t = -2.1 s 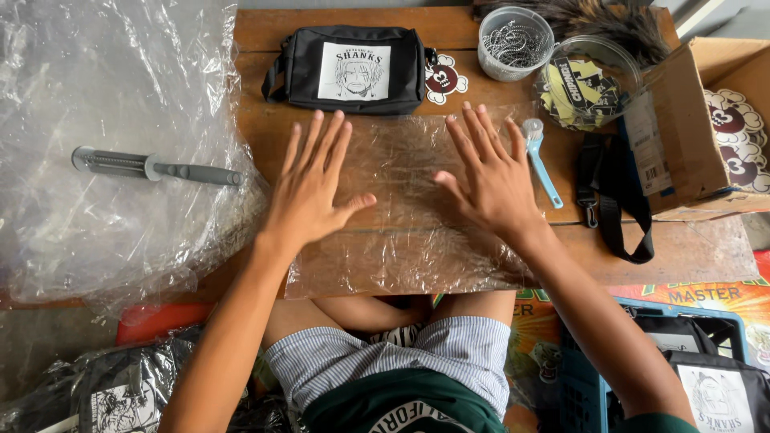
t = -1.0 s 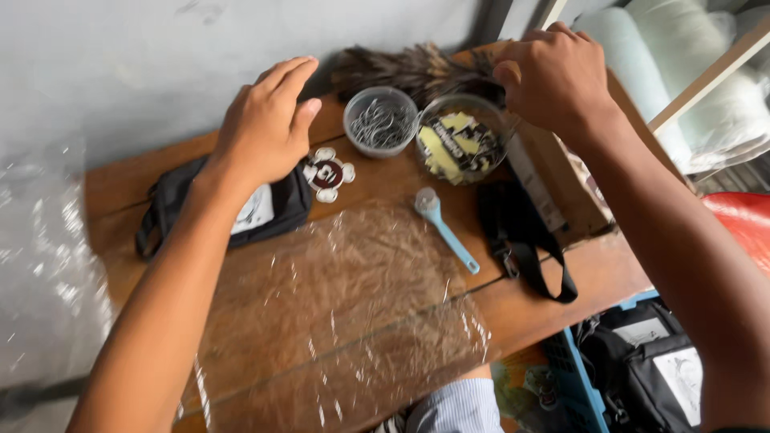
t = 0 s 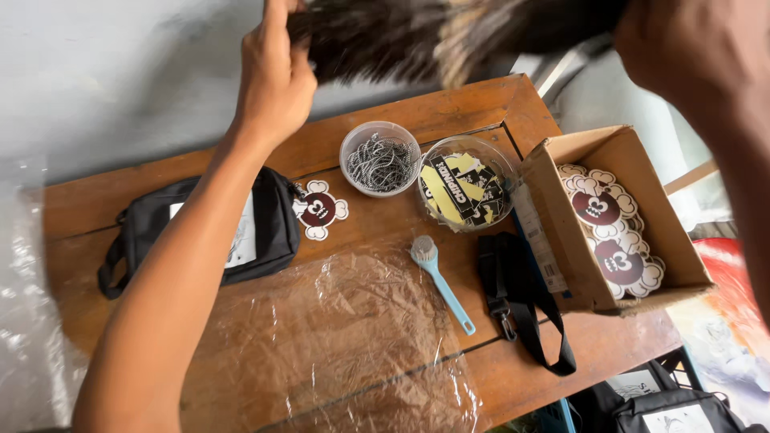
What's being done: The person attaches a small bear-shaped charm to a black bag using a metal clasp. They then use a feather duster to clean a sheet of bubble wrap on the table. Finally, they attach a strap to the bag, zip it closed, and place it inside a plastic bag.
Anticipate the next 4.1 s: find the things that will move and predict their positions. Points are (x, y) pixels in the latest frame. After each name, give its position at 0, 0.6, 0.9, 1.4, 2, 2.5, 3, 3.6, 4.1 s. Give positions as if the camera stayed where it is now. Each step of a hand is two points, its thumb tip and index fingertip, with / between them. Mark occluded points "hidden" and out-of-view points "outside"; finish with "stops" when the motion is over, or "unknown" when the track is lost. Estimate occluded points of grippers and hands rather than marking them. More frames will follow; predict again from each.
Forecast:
brown feather duster: (463, 34) outside outside (437, 364) (378, 350) (314, 418) (397, 374) (499, 345) (380, 345)
left hand: (296, 44)/(306, 16) (189, 426)/(164, 376) outside/(220, 423) outside/(207, 402) outside/(210, 404) outside/(214, 404) outside/(210, 400) stops

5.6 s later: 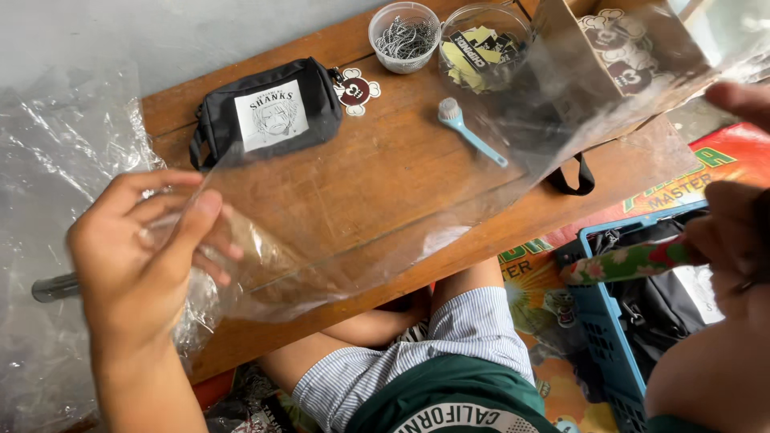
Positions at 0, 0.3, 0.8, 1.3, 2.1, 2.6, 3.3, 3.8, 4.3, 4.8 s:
brown feather duster: (736, 241) (656, 159) (397, 244) (384, 251) (486, 186) (500, 176) (499, 171) (377, 221) (336, 236) (446, 174)
clear flat plastic bag: (421, 192) (398, 203) (361, 242) (373, 216) stops
left hand: (221, 204)/(207, 187) (264, 184)/(258, 181) (274, 181)/(219, 149) (331, 257)/(305, 219) (340, 265)/(310, 218) (351, 266)/(318, 219) (360, 234)/(331, 185) (334, 276)/(304, 232) stops
right hand: (764, 158)/(723, 105) (605, 221)/(573, 206) (465, 310)/(463, 270) (474, 321)/(448, 278) (508, 275)/(518, 265) (492, 270)/(509, 288) (520, 280)/(515, 248) (445, 282)/(427, 244) (428, 308)/(407, 265) (483, 249)/(476, 209)

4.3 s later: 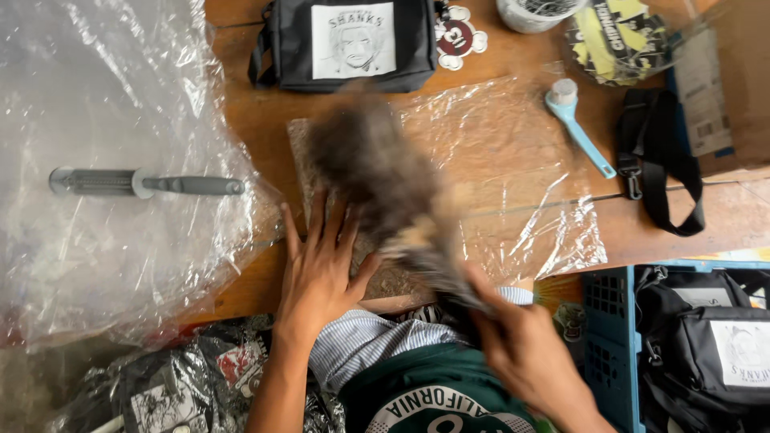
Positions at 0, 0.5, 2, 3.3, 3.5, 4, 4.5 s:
brown feather duster: (397, 204) (541, 168) (445, 211) (389, 212) (464, 184) (468, 207) (462, 234)
right hand: (482, 313)/(470, 259) (559, 265)/(562, 217) (528, 339)/(514, 272) (476, 306)/(457, 250) (526, 283)/(514, 230) (536, 311)/(524, 262) (542, 335)/(527, 284)

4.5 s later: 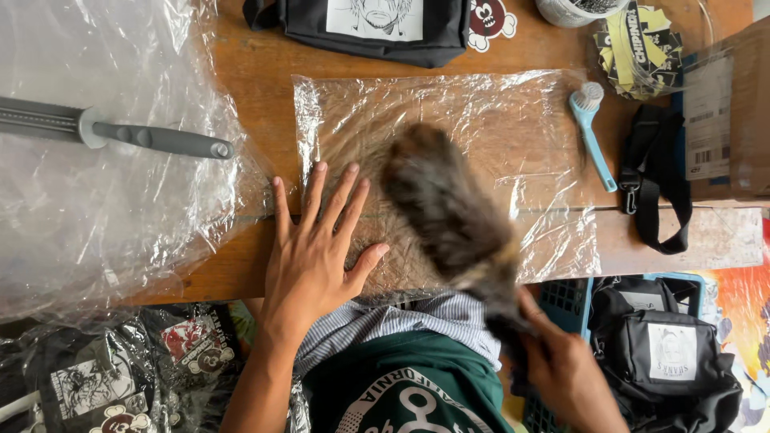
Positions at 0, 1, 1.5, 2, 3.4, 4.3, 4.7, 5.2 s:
brown feather duster: (460, 229) (464, 233) (541, 210) (495, 182) outside outside outside outside
black Shanks bag with charm: (375, 18) (375, 18) (375, 18) (375, 18) (375, 18) (375, 18) (375, 18) (378, 0)
left hand: (388, 247)/(366, 183) (391, 251)/(370, 178) (391, 252)/(372, 182) (394, 252)/(374, 186) (332, 256)/(325, 219) (354, 237)/(348, 205) (364, 238)/(351, 213) (360, 239)/(351, 222)
right hand: (530, 337)/(521, 286) (528, 345)/(521, 293) (569, 340)/(570, 290) (538, 313)/(528, 258) outside outside outside outside

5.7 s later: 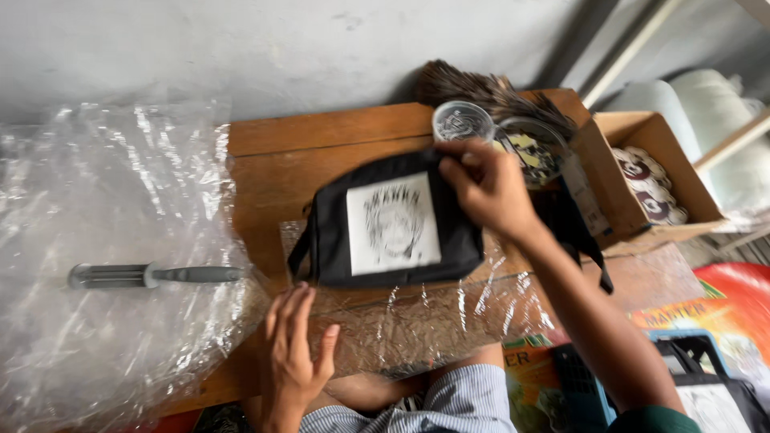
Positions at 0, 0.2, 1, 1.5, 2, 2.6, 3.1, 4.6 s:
black Shanks bag with charm: (392, 224) (392, 284) (385, 289) stops
black shoulder strap: (575, 229) (575, 229) (550, 227) (566, 226) (396, 255) (411, 253) (320, 286) (339, 294)
small light blue brush: (503, 211) (503, 211) (503, 211) (503, 211) (503, 211) (503, 211) (502, 213) (392, 306)
left hand: (335, 328)/(312, 293) (336, 325)/(322, 294) (364, 313)/(360, 304) (413, 293)/(403, 263) (402, 280)/(332, 218) (313, 230)/(327, 224) (292, 262)/(342, 286) (299, 270)/(391, 240)
right hand: (443, 164)/(434, 146) (441, 241)/(436, 222) (551, 256)/(562, 240) (572, 242)/(579, 228) (425, 260)/(423, 250) (496, 203)/(483, 218) (502, 229)/(511, 219) (425, 311)/(418, 321)

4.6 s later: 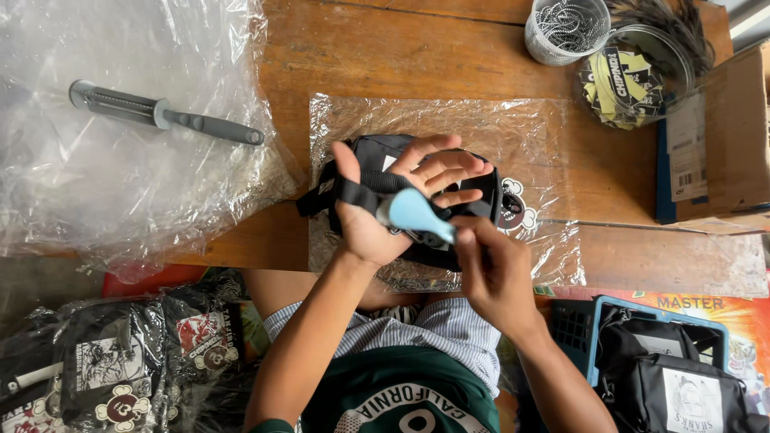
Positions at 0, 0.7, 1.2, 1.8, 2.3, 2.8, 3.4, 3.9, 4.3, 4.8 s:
black shoulder strap: (373, 190) (383, 169) (460, 155) (451, 167) (463, 144) (460, 147) (438, 153) (446, 147) (488, 120) (461, 106)
small light blue brush: (427, 221) (487, 181) (616, 122) (593, 105) (391, 223) (398, 220) (483, 172) (502, 150) (467, 145) (536, 57)
left hand: (330, 148)/(452, 140) (296, 156)/(395, 86) (279, 111)/(333, 136) (359, 183)/(356, 174) (346, 194)/(356, 186) (329, 209)/(343, 200) (332, 228)/(345, 218) (460, 197)/(416, 160) (448, 169)/(446, 159) (381, 101)/(392, 121)
right hand: (463, 236)/(450, 244) (425, 225)/(456, 183) (545, 149)/(577, 168) (559, 144)/(581, 150) (403, 242)/(411, 248) (405, 238)/(416, 253) (475, 200)/(499, 215) (488, 172)/(509, 182) (456, 169)/(493, 176) (501, 113)/(502, 94)

